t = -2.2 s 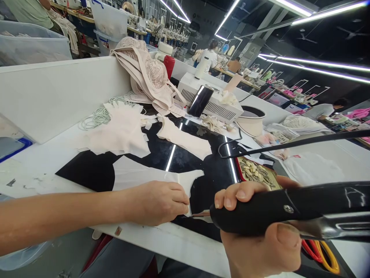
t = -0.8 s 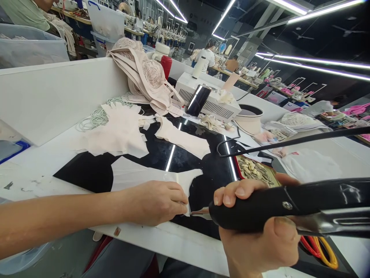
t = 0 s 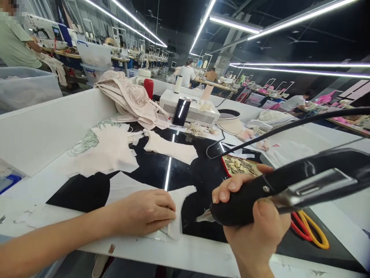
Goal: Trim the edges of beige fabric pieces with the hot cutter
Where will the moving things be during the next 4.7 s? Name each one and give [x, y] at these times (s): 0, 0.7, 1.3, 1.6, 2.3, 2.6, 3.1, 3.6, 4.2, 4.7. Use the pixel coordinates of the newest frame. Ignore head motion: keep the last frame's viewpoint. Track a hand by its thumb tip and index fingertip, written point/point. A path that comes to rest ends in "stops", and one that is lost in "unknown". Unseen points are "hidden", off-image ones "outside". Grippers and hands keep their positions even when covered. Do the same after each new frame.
black handheld hot cutter: [286, 192] [279, 205] [283, 170] [279, 170] [267, 167] [266, 168] [267, 166] [266, 167] [270, 172] [267, 172]
beige fabric piece: [149, 195] [150, 197] [150, 197] [148, 199] [142, 199] stops
left hand: [172, 218]/[177, 221] [174, 235]/[179, 235] [182, 223]/[188, 227] [193, 208]/[201, 207] [193, 208]/[193, 206] [193, 209]/[197, 205] [191, 207]/[194, 205] [191, 207]/[190, 207] [191, 208]/[196, 206] [191, 208]/[196, 206]
right hand: [255, 192]/[259, 168] [251, 220]/[247, 185] [256, 167]/[261, 158] [252, 170]/[258, 157] [244, 167]/[250, 157] [242, 168]/[246, 159] [242, 168]/[246, 159] [241, 168]/[245, 161] [243, 174]/[247, 171] [239, 171]/[247, 160]

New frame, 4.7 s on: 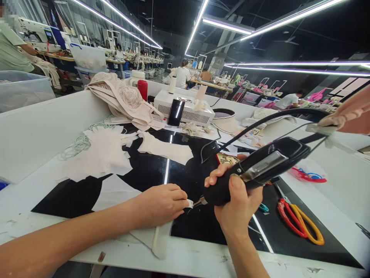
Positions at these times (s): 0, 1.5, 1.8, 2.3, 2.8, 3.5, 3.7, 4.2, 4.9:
black handheld hot cutter: [256, 171] [254, 171] [251, 165] [238, 164] [244, 164] [252, 175] [261, 175] [256, 176] [276, 193]
left hand: [185, 210]/[191, 208] [172, 206]/[179, 209] [172, 207]/[179, 209] [173, 207]/[176, 212] [172, 207]/[176, 212] [172, 207]/[176, 212] [171, 206]/[176, 213] [168, 205]/[179, 207] [155, 210]/[170, 214]
right hand: [229, 171]/[237, 159] [229, 170]/[238, 159] [226, 166]/[235, 155] [214, 165]/[225, 154] [220, 165]/[231, 155] [224, 176]/[234, 160] [231, 177]/[238, 164] [227, 176]/[239, 165] [231, 190]/[248, 177]

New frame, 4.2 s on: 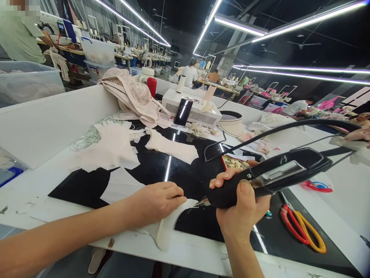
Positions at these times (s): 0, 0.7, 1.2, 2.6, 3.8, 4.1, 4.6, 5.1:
black handheld hot cutter: [267, 178] [287, 195] [288, 199] [260, 173] [242, 164] [235, 163] [239, 167] [277, 178]
beige fabric piece: [141, 198] [145, 195] [146, 194] [150, 194] [152, 192] [151, 192] [152, 193] [157, 197]
left hand: [173, 200]/[184, 203] [161, 204]/[175, 210] [159, 204]/[174, 208] [180, 259]/[186, 214] [173, 249]/[180, 212] [174, 250]/[179, 212] [173, 236]/[179, 209] [157, 203]/[166, 202]
right hand: [238, 176]/[249, 167] [242, 189]/[258, 179] [240, 193]/[260, 180] [227, 170]/[238, 161] [213, 164]/[225, 155] [209, 162]/[221, 154] [211, 166]/[223, 156] [245, 178]/[251, 163]

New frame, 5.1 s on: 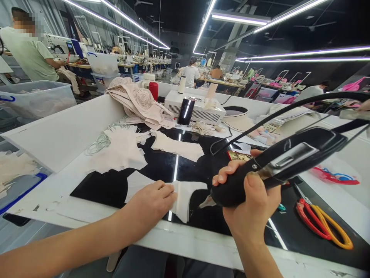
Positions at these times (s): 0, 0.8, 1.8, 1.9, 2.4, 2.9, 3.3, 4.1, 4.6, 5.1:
black handheld hot cutter: [276, 167] [302, 194] [307, 191] [296, 189] [292, 187] [278, 176] [267, 172] [264, 173] [269, 178] [268, 178]
beige fabric piece: [165, 195] [153, 193] [160, 195] [162, 195] [160, 195] [160, 195] [160, 194] [160, 201] stops
right hand: [245, 169]/[252, 155] [246, 187]/[250, 181] [239, 184]/[245, 180] [242, 187]/[250, 176] [249, 188]/[256, 171] [242, 177]/[253, 163] [235, 174]/[248, 162] [232, 175]/[244, 162] [235, 180]/[247, 165] [235, 181]/[245, 166]

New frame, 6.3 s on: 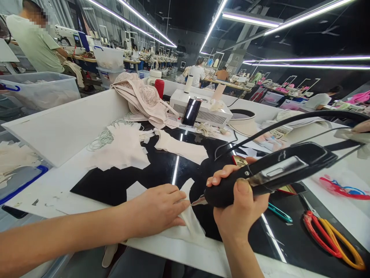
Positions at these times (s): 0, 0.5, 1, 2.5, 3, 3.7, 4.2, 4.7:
black handheld hot cutter: [268, 175] [270, 175] [259, 165] [296, 161] stops
beige fabric piece: [165, 207] [168, 216] [168, 217] [183, 231] [186, 204] [178, 155] [182, 149] [179, 147]
left hand: [185, 226]/[186, 207] [180, 211]/[183, 204] [179, 212]/[182, 204] [223, 225]/[215, 222] [167, 160]/[177, 179] [167, 137]/[165, 140] [169, 142]/[166, 139] [131, 136]/[129, 132]
right hand: [235, 174]/[249, 162] [234, 173]/[248, 161] [227, 164]/[240, 154] [213, 191]/[195, 192] [181, 173]/[179, 187] [181, 154]/[181, 154] [196, 149]/[196, 145] [189, 160]/[188, 158]

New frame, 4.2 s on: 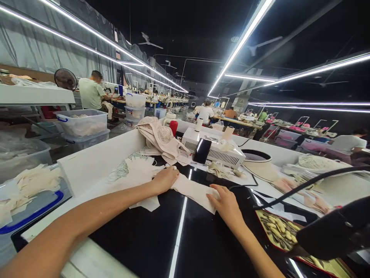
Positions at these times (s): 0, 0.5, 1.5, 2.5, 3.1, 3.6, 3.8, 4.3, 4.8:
beige fabric piece: [139, 176] [139, 176] [132, 186] [169, 256] outside outside outside [189, 227] [171, 255]
left hand: [181, 180]/[178, 176] [145, 170]/[144, 165] [138, 163]/[138, 164] [193, 223]/[184, 217] [215, 253]/[192, 252] unknown
right hand: [210, 192]/[210, 187] [203, 206]/[201, 202] [176, 231]/[171, 231] [193, 239]/[181, 229] outside outside outside/[207, 256] [224, 236]/[209, 226] [195, 273]/[193, 264]

